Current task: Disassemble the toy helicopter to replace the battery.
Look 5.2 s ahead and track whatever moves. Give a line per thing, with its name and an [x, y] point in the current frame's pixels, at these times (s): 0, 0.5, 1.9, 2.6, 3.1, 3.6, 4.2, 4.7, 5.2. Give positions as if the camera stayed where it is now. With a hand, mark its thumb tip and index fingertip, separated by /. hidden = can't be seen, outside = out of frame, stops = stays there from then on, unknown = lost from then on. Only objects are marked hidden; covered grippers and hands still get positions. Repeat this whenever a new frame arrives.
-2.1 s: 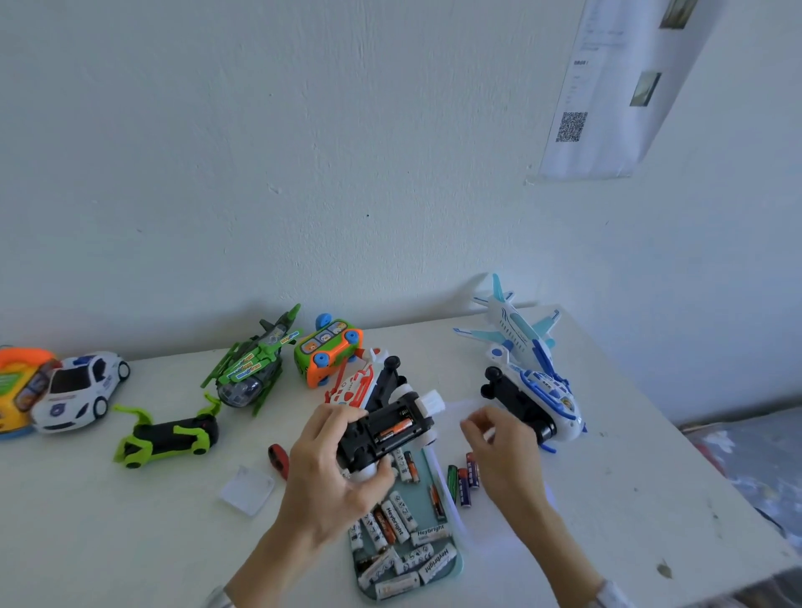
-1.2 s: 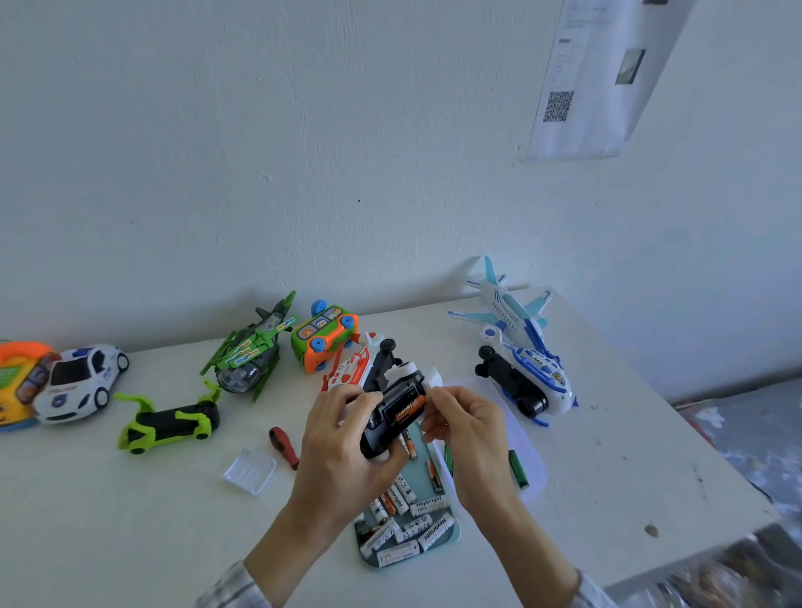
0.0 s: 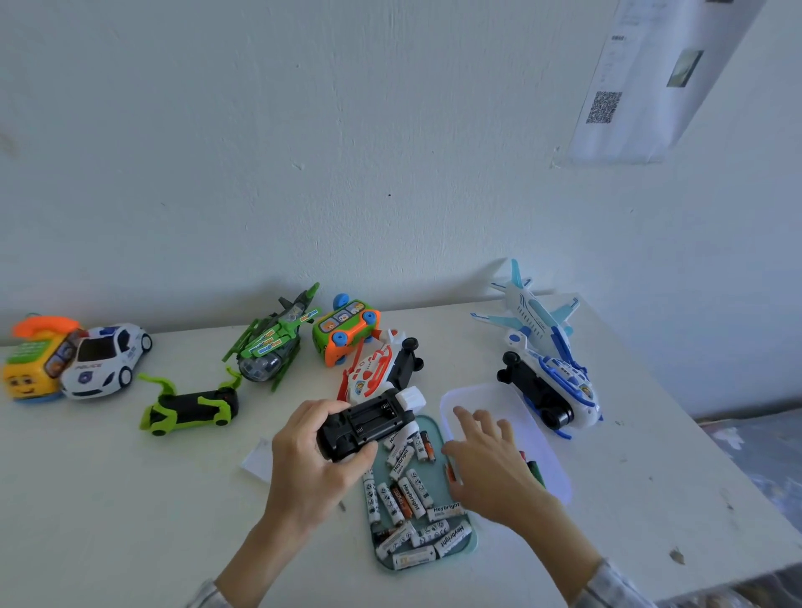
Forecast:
white and black robot dog: [366, 424] [367, 423] [395, 441] [352, 413] [346, 426] [348, 430] [304, 436] [201, 427] [136, 417]
orange and black battery: [450, 473] hidden [403, 433] [354, 401] [346, 415] [347, 420] [300, 425] [180, 417] [170, 403]
orange and black battery: [427, 446] [427, 446] [427, 446] [427, 446] [427, 446] [437, 383] [319, 425] [203, 426] [194, 412]
left hand: [374, 444]/[360, 414] [376, 447]/[362, 411] [409, 458]/[394, 422] [362, 434]/[344, 402] [357, 454]/[337, 421] [357, 454]/[341, 420] [318, 456]/[301, 419] [211, 446]/[195, 414] [131, 433]/[132, 425]
right hand: [453, 471]/[447, 456] [459, 471]/[443, 448] [383, 440]/[396, 407] [426, 375]/[423, 374] [433, 456]/[438, 457] [445, 375]/[439, 370] [332, 398]/[329, 411] [213, 408]/[236, 445] [243, 473]/[257, 440]

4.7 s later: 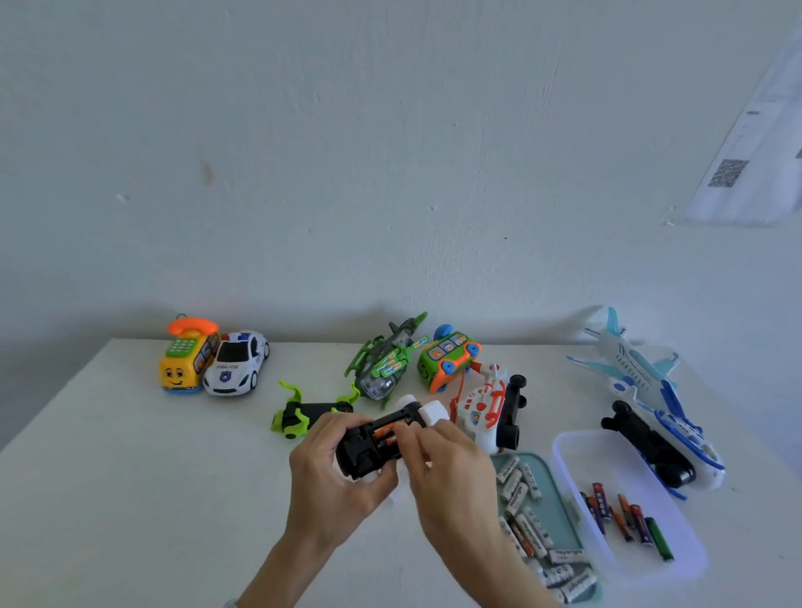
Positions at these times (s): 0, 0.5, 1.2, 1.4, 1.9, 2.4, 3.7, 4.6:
white and black robot dog: [385, 439] [316, 422] [373, 413] [393, 414] [442, 417] [419, 414] [289, 345] [283, 352]
white battery cover: hidden [378, 471] [464, 364] [442, 363] [459, 409] [427, 408] [286, 334] [283, 342]
orange and black battery: [387, 429] [382, 415] [376, 397] [395, 397] hidden hidden hidden hidden
orange and black battery: [391, 439] [386, 425] [378, 404] [400, 406] hidden hidden hidden hidden
left hand: [396, 457]/[378, 426] [318, 436]/[305, 428] [369, 457]/[363, 403] [392, 457]/[380, 400] [457, 474]/[432, 404] [446, 459]/[421, 396] [217, 440]/[240, 408] [217, 437]/[240, 406]
right hand: [399, 423]/[409, 459] [372, 486]/[379, 456] [440, 381]/[446, 370] [428, 383]/[432, 352] [447, 428]/[444, 393] [427, 415]/[427, 382] [274, 344]/[299, 332] [275, 410]/[292, 372]

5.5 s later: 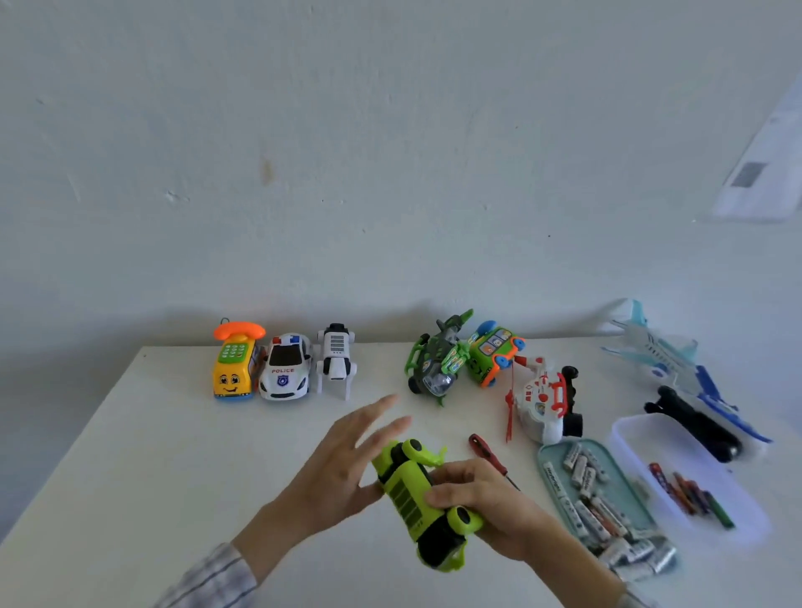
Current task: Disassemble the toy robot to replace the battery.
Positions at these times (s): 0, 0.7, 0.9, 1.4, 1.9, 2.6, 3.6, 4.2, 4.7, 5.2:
green and black robot dog: [422, 501] [472, 500] [465, 508] [457, 510] [454, 510] [455, 512] [461, 512] [470, 518] [481, 512] [543, 470]
green battery cover: [411, 499] [488, 499] [484, 506] [472, 507] [470, 507] [475, 510] [485, 512] [464, 475] [460, 488] [460, 488]
black battery with green lettering: hidden hidden hidden hidden hidden hidden hidden [478, 510] [492, 505] [583, 457]
black battery with green lettering: hidden hidden hidden hidden hidden hidden hidden [489, 524] [508, 518] hidden
left hand: [393, 482]/[409, 418] [460, 538]/[454, 459] [464, 543]/[449, 463] [473, 544]/[454, 467] [467, 549]/[447, 470] [469, 552]/[446, 470] [470, 554]/[451, 470] [472, 563]/[459, 484] [490, 559]/[481, 487] [542, 506]/[551, 441]
right hand: [422, 511]/[412, 501] [483, 527]/[479, 483] [479, 536]/[472, 479] [461, 537]/[459, 485] [460, 541]/[459, 491] [471, 557]/[452, 483] [479, 535]/[465, 486] [464, 471]/[461, 455] [497, 489]/[496, 473] [565, 466]/[575, 448]

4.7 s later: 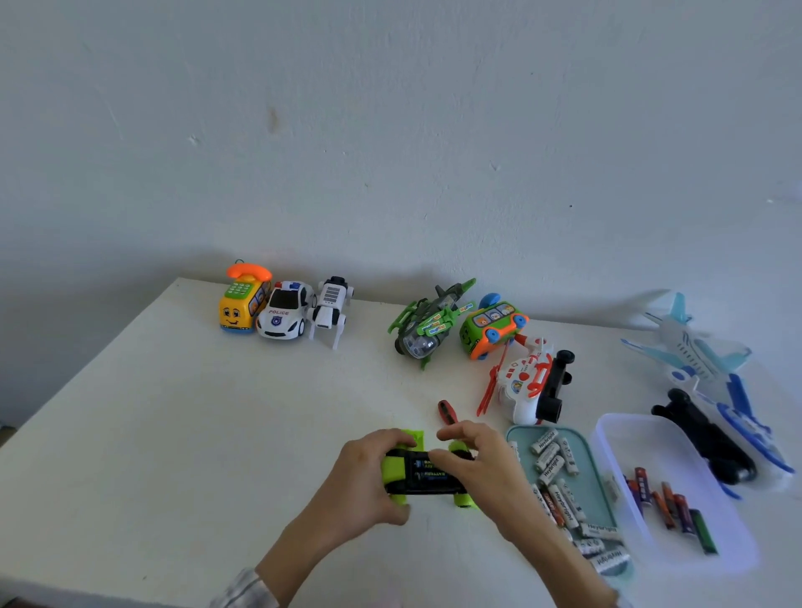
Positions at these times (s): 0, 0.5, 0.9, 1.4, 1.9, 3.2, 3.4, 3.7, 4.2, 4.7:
green and black robot dog: [426, 471] [495, 444] [551, 448] [613, 454] [605, 450] [446, 472] [424, 476] stops
black battery with green lettering: [426, 463] [517, 432] [591, 443] outside hidden hidden hidden hidden hidden outside
black battery with green lettering: [430, 475] hidden hidden hidden [639, 456] [456, 481] [428, 485] stops
left hand: [409, 509]/[419, 444] [468, 472]/[493, 412] [529, 483]/[559, 421] [615, 494]/[624, 423] [613, 490]/[610, 423] [466, 529]/[465, 449] outside outside outside outside
right hand: [431, 448]/[435, 434] [497, 438]/[511, 422] [573, 449]/[577, 441] [652, 456]/[649, 460] [690, 453]/[683, 448] [529, 532]/[525, 518] outside outside outside outside

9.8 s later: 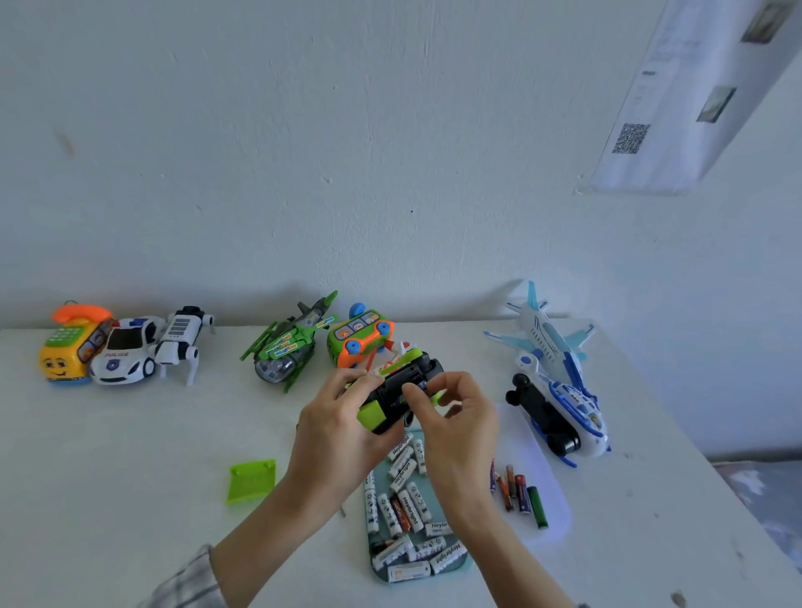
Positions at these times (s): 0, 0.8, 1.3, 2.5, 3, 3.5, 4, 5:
green and black robot dog: [399, 392] [322, 466] [320, 462] [360, 452] [363, 457] [362, 459] [314, 466] [311, 477]
black battery with green lettering: [415, 404] [447, 441] [463, 459] stops
orange and black battery: [401, 514] [401, 514] [401, 514] [386, 428] [362, 438] [339, 447] [316, 457] [310, 469]
left hand: [402, 414]/[385, 381] [321, 498]/[312, 459] [320, 493]/[310, 453] [358, 478]/[356, 439] [371, 481]/[372, 443] [361, 484]/[360, 444] [309, 491]/[308, 453] [307, 506]/[303, 470]
right hand: [407, 385]/[420, 392] [454, 455]/[451, 459] [406, 511]/[385, 479] [384, 436]/[375, 409] [371, 439]/[357, 442] [375, 444]/[351, 441] [379, 520]/[382, 520] [405, 543]/[400, 527]

